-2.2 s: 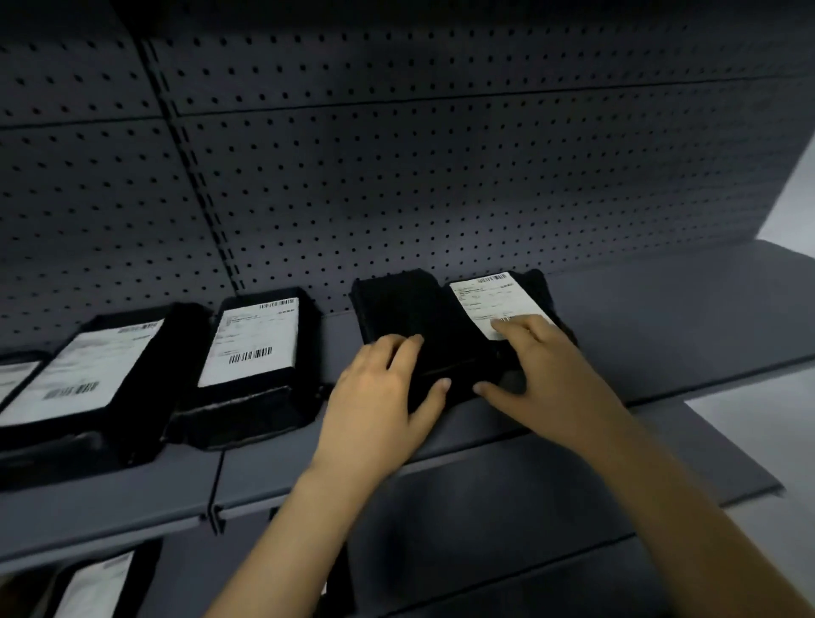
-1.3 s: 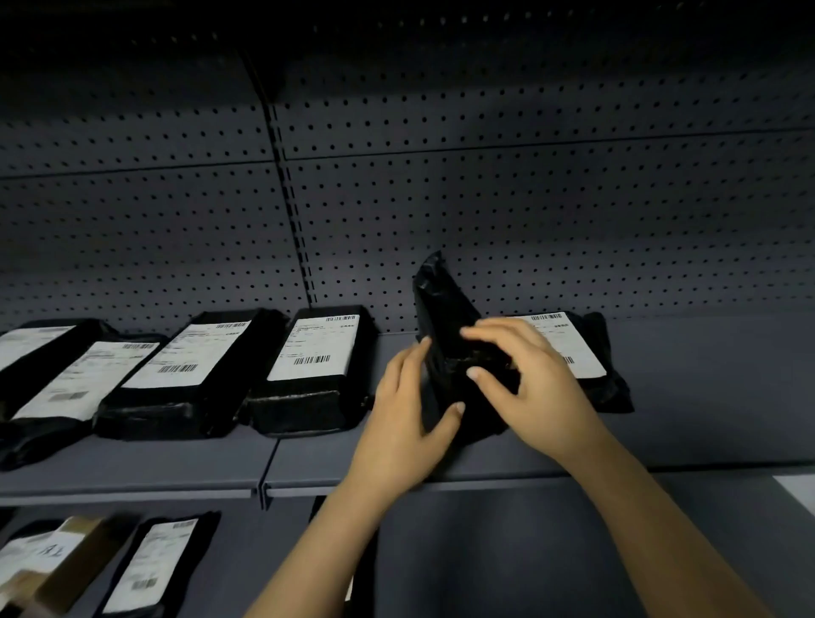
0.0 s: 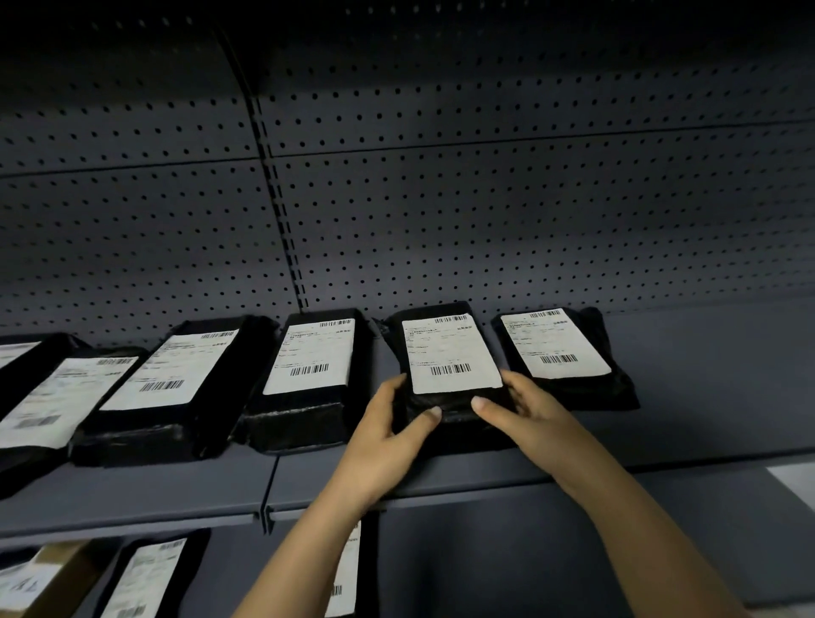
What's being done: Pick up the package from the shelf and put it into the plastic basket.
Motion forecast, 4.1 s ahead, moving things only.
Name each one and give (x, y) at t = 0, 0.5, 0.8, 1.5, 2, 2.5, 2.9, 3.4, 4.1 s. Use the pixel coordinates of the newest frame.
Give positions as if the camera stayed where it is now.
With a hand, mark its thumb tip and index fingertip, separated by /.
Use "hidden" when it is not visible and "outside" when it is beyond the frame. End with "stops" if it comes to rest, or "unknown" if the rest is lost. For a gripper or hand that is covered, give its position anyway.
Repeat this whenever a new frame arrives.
long black mailer package with white label: (448, 372) (448, 233) (455, 212) (449, 274) (440, 363) stops
small black mailer package with white label: (563, 357) (563, 357) (563, 357) (563, 357) (563, 357) (563, 357) (619, 354) (640, 334) (784, 204)
left hand: (438, 409)/(421, 372) (433, 376)/(391, 302) (430, 375)/(390, 286) (426, 367)/(402, 303) (421, 395)/(408, 360) (530, 378)/(520, 338) (576, 381)/(535, 354) (563, 371)/(541, 342) (618, 319)/(593, 277)
right hand: (471, 398)/(476, 362) (478, 370)/(517, 289) (484, 368)/(527, 277) (474, 363)/(503, 298) (459, 387)/(469, 358) (582, 368)/(583, 340) (601, 374)/(609, 363) (606, 369)/(613, 351) (678, 319)/(726, 280)

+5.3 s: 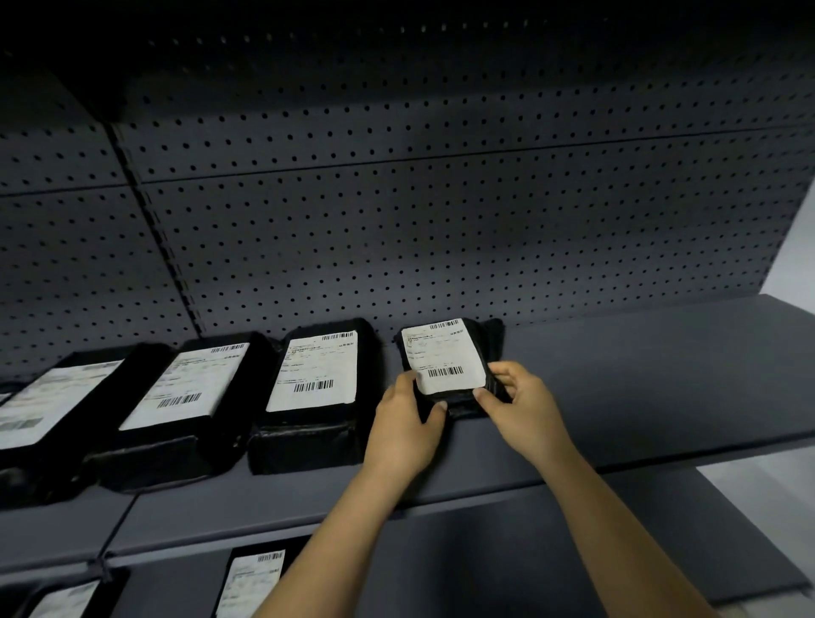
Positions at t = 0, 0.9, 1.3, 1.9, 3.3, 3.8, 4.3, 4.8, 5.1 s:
small black mailer package with white label: (448, 364) (380, 403) hidden hidden hidden hidden hidden hidden hidden
left hand: (441, 397)/(421, 366) (49, 551)/(20, 515) outside unknown
right hand: (478, 390)/(481, 366) (132, 508)/(121, 471) outside outside unknown

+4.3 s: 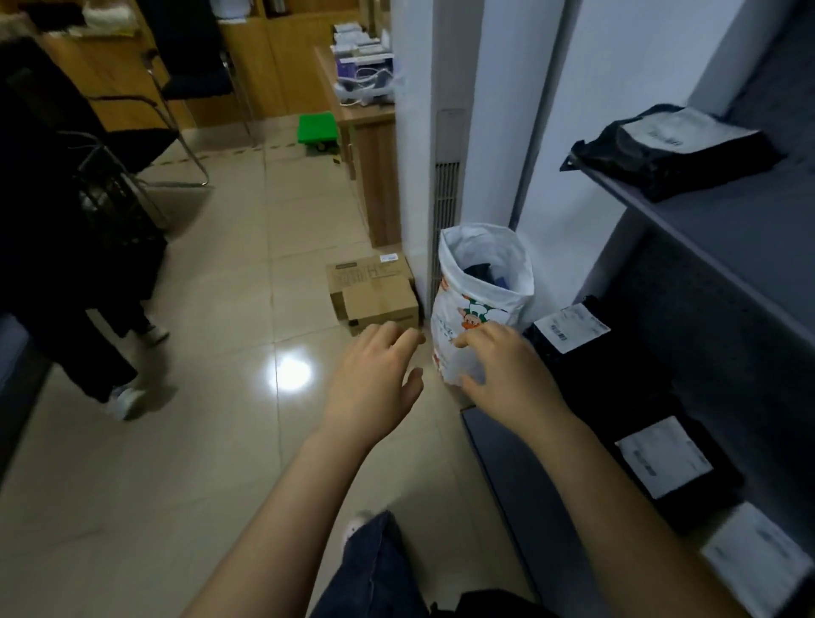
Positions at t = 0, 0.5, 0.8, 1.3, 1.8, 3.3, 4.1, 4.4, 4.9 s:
flat black mailer package with white label: (573, 331) (573, 331) (573, 331) (573, 331) (573, 331) (566, 318) (597, 305) (577, 312) (558, 328)
left hand: (416, 374)/(415, 346) (439, 290)/(454, 268) (483, 290)/(495, 272) (504, 288)/(514, 283) (515, 308)/(519, 307) (530, 318)/(544, 300) (537, 311)/(552, 288) (530, 311)/(546, 291) (521, 328)/(535, 313)
right hand: (462, 371)/(456, 342) (482, 308)/(489, 290) (523, 301)/(532, 287) (543, 314)/(557, 308) (537, 333)/(552, 330) (547, 333)/(572, 333) (552, 329)/(581, 327) (546, 331)/(574, 333) (538, 343)/(563, 344)

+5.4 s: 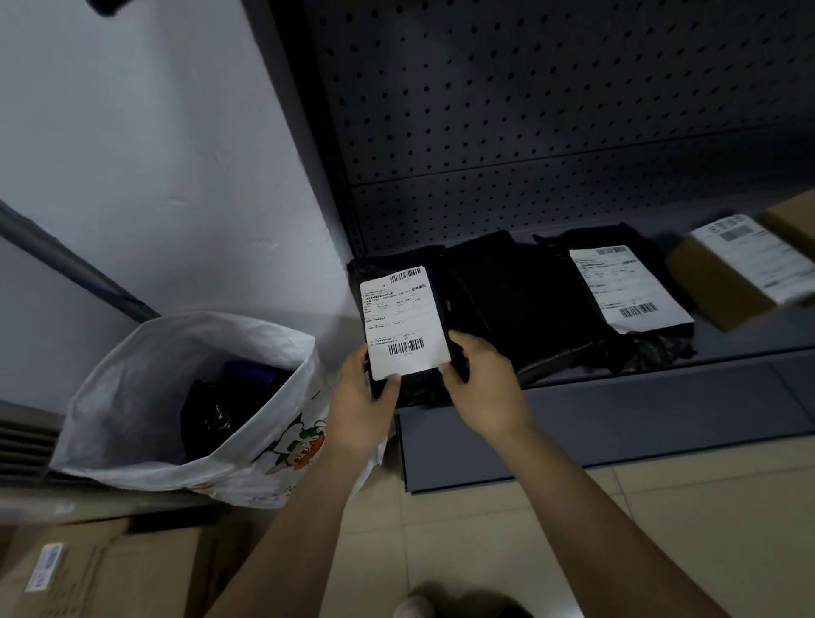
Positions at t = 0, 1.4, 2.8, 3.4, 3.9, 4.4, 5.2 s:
black package with handwriting on label: (516, 303) (653, 271) (605, 312) (683, 250) (750, 214) outside hidden
left hand: (396, 377)/(382, 344) (560, 365)/(514, 321) (533, 373)/(495, 348) (556, 364)/(515, 319) (564, 357)/(522, 305) (613, 374)/(556, 318) unknown
right hand: (446, 361)/(447, 328) (595, 349)/(589, 315) (575, 358)/(571, 338) (606, 355)/(609, 312) (630, 351)/(638, 286) (680, 393)/(681, 310) unknown

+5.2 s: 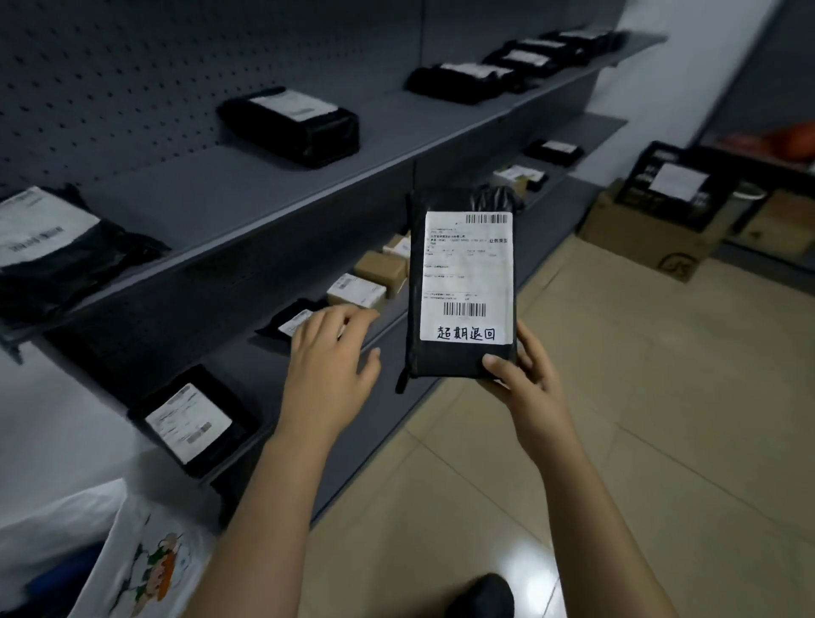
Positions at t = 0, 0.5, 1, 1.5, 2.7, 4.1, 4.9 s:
black package with handwriting on label: (463, 283) (808, 80) outside outside (789, 101) (776, 65) (751, 74)
left hand: (370, 351)/(372, 318) (572, 210)/(587, 156) (696, 211)/(718, 160) (695, 197)/(708, 161) (709, 126)/(717, 109) (727, 79)/(733, 69) (717, 83)/(723, 76)
right hand: (480, 361)/(504, 317) (765, 235)/outside outside (810, 221)/outside (778, 135)/(797, 123) (771, 86)/(785, 77) (747, 89)/(757, 84)

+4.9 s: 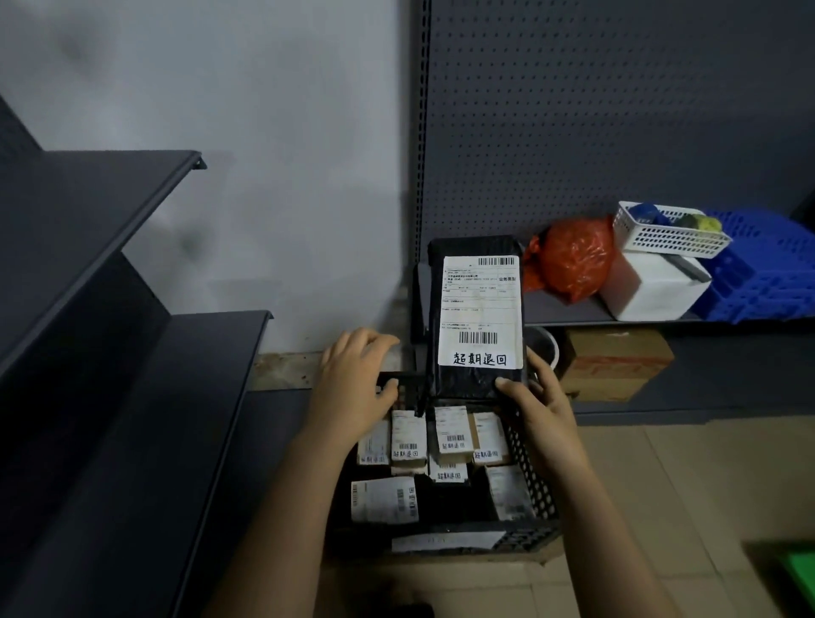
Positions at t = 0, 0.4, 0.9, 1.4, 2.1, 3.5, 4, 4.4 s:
black package with handwriting on label: (478, 319) (451, 352) (422, 422) (427, 426) (433, 417) stops
left hand: (393, 375)/(396, 337) (393, 393)/(394, 366) (398, 425)/(383, 408) (408, 436)/(381, 418) (414, 435)/(389, 424) (398, 430)/(390, 413) (407, 556)/(383, 537) outside
right hand: (497, 383)/(512, 346) (472, 400)/(480, 371) (450, 452)/(450, 432) (463, 426)/(463, 417) (456, 441)/(473, 404) (429, 407)/(417, 387) (414, 517)/(390, 505) outside

